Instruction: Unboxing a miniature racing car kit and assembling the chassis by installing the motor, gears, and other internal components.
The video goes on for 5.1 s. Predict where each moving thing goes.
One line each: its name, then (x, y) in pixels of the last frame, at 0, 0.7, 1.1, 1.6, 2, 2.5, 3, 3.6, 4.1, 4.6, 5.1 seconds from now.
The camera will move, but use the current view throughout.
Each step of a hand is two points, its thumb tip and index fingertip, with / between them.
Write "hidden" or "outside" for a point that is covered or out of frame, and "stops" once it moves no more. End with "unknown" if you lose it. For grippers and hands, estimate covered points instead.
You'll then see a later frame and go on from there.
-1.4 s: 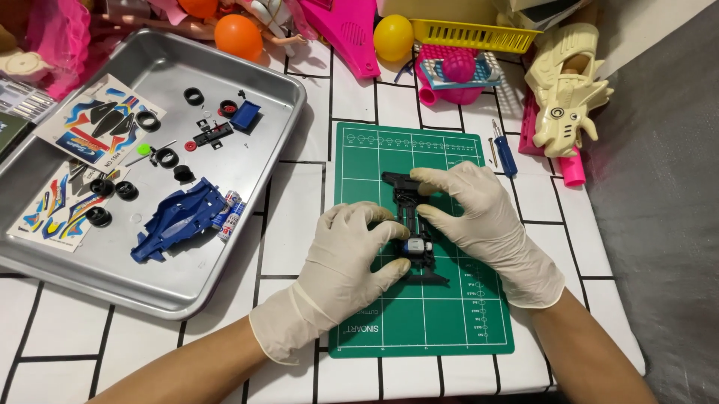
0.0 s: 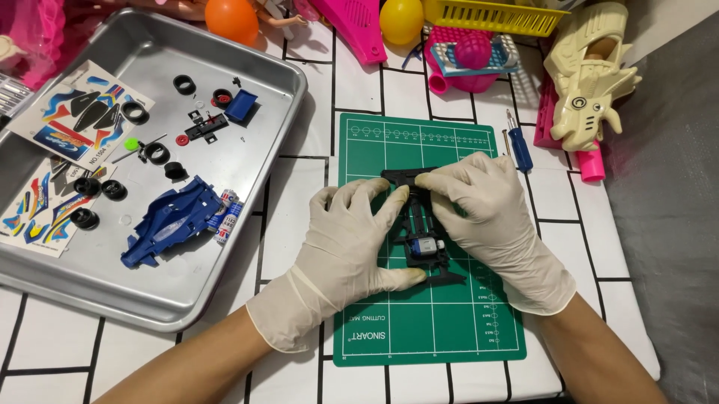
small black plastic part: (237, 82) (237, 82) (237, 82) hidden hidden hidden hidden (423, 175) (424, 180) (420, 183) hidden
left hand: (424, 283)/(403, 189) (398, 224)/(406, 162) (188, 54)/(198, 37) (228, 80)/(243, 77) (236, 66)/(219, 71) (420, 211)/(412, 207) (425, 208)/(413, 207) (430, 260)/(406, 182) (426, 250)/(407, 187) stops
right hand: (438, 183)/(421, 181) (469, 171)/(465, 151) (473, 174)/(473, 149) (487, 171)/(484, 148) (485, 170)/(483, 150) (449, 209)/(457, 184) (433, 213)/(438, 183) (431, 180)/(427, 156) (431, 183)/(429, 163) (429, 174)/(422, 165) (429, 177)/(422, 174)

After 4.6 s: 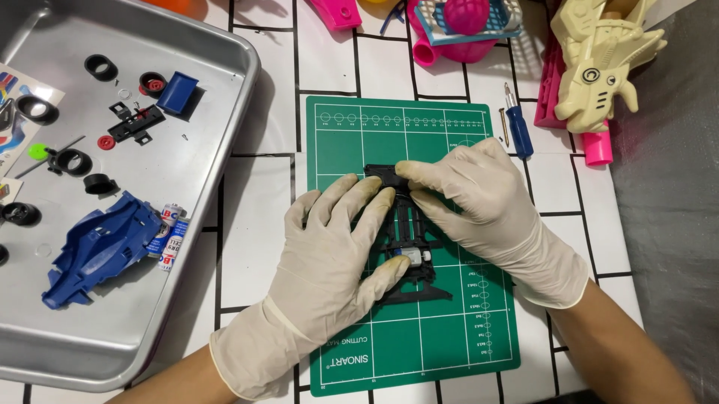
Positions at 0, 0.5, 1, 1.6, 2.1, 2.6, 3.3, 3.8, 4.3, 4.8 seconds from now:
small black plastic part: (401, 183) hidden hidden hidden hidden hidden hidden hidden (411, 196) (411, 196)
left hand: (410, 260)/(387, 193) (407, 262)/(390, 192) (409, 261)/(395, 193) (409, 263)/(395, 193) (412, 262)/(393, 196) (411, 262)/(393, 195) (411, 264)/(394, 196) (411, 264)/(395, 197) (399, 244)/(401, 191) (418, 346)/(389, 133)
right hand: (411, 174)/(402, 166) (411, 179)/(403, 175) (416, 176)/(404, 177) (414, 183)/(404, 187) (407, 180)/(406, 188) (422, 176)/(400, 170) (417, 189)/(394, 171) (422, 192)/(398, 172) (449, 178)/(443, 147) (459, 213)/(475, 114)

